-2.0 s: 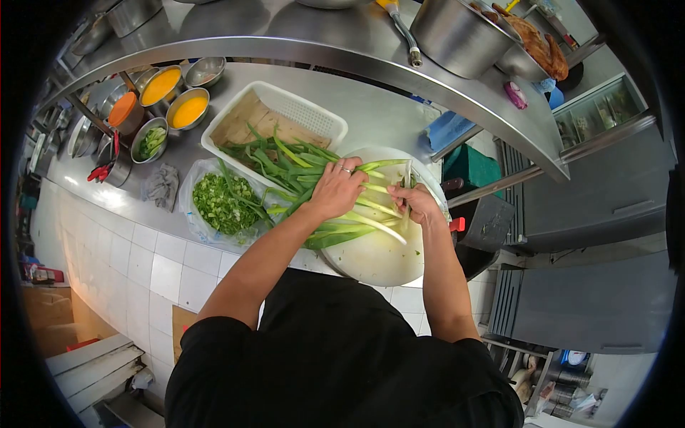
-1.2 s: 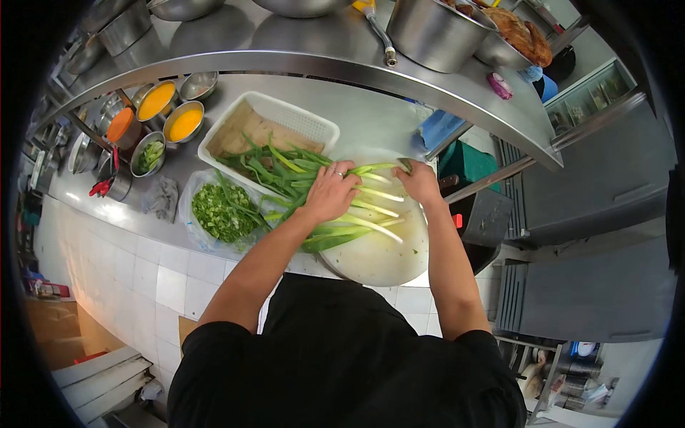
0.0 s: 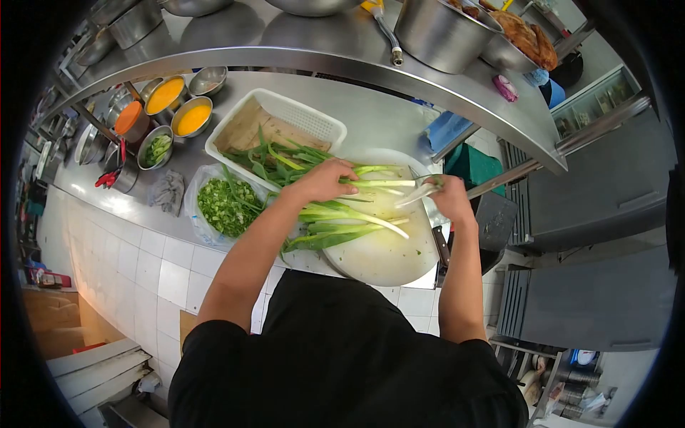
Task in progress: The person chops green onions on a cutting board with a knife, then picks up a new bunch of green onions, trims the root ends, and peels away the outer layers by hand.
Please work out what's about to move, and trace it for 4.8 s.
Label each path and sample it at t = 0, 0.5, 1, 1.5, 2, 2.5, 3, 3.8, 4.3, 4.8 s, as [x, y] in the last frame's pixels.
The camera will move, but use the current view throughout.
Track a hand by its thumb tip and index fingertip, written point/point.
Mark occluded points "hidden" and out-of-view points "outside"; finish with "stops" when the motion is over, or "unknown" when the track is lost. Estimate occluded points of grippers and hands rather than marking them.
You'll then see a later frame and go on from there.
bunch of green onions: [316, 193] [316, 190] [321, 188] [322, 188] [331, 188] [325, 188] [330, 172] [347, 186] [347, 186] [335, 204]
kitchen knife with dark handle: [432, 216] [432, 216] [432, 216] [432, 216] [432, 216] [462, 209] [460, 215] [473, 270] [494, 271] [450, 216]
green onion peels: [422, 190] [363, 200] [406, 216] [424, 215] [525, 269] hidden hidden hidden hidden hidden
left hand: [355, 192]/[353, 182] [357, 177]/[353, 169] [353, 226]/[363, 207] [355, 239]/[357, 228] [380, 207]/[384, 180] [367, 232]/[369, 191] [385, 188]/[389, 157] [451, 286]/[453, 249] [415, 207]/[426, 167] [386, 204]/[385, 198]
right hand: [428, 193]/[422, 185] [375, 206]/[372, 195] [410, 223]/[411, 212] [430, 221]/[426, 209] [521, 273]/[526, 270] [442, 247]/[452, 227] [447, 252]/[447, 229] [454, 290]/[451, 277] [479, 311]/[488, 291] [441, 243]/[453, 201]

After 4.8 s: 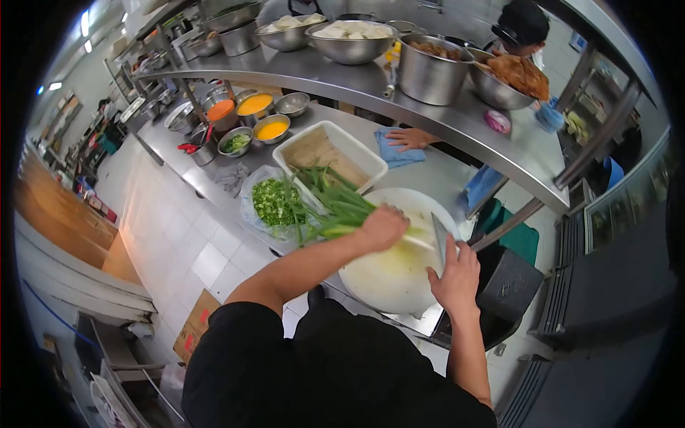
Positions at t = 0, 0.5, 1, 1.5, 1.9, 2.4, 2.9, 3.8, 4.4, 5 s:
bunch of green onions: [348, 212] [360, 257] [343, 252] [364, 242] stops
kitchen knife with dark handle: [441, 244] [450, 260] stops
single green onion leaf: hidden [321, 168] [321, 168] [313, 166] [318, 170] [404, 149] [399, 206] stops
left hand: [396, 230]/[398, 226] [372, 264]/[389, 210] [288, 249]/[322, 233] [338, 182]/[340, 175] [333, 180]/[338, 173] [391, 148]/[400, 140] [355, 195]/[346, 193] [337, 149]/[341, 153] [305, 237]/[311, 231] [282, 220]/[284, 220]
right hand: [434, 275]/[450, 234] [425, 263]/[423, 248] [428, 236]/[423, 215] [424, 248]/[417, 228] [425, 261]/[427, 225] [440, 290]/[451, 269] [432, 268]/[439, 248] [361, 211]/[362, 193] [331, 226]/[326, 231] [323, 233]/[326, 233]

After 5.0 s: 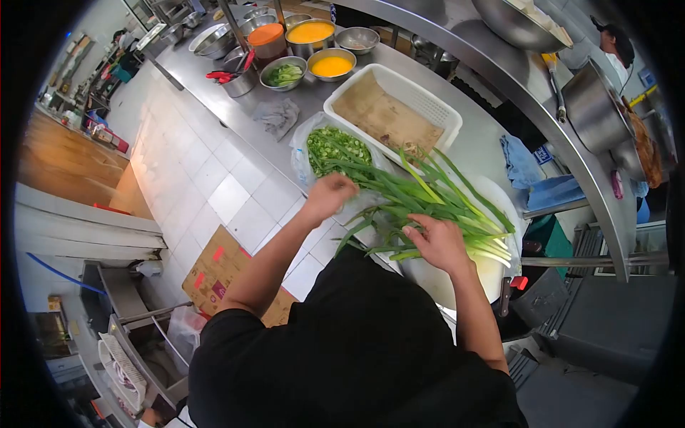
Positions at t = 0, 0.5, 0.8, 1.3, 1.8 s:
bunch of green onions: [423, 209] [427, 215] [430, 212] [436, 205] [442, 212]
left hand: [352, 190]/[353, 190] [374, 215]/[375, 207] [374, 201]/[375, 197] [331, 163]/[335, 169] [477, 255]/[485, 236]
right hand: [413, 226]/[413, 223] [412, 203]/[403, 199] [391, 202]/[388, 202] [388, 215]/[393, 196] [492, 284]/[487, 283]

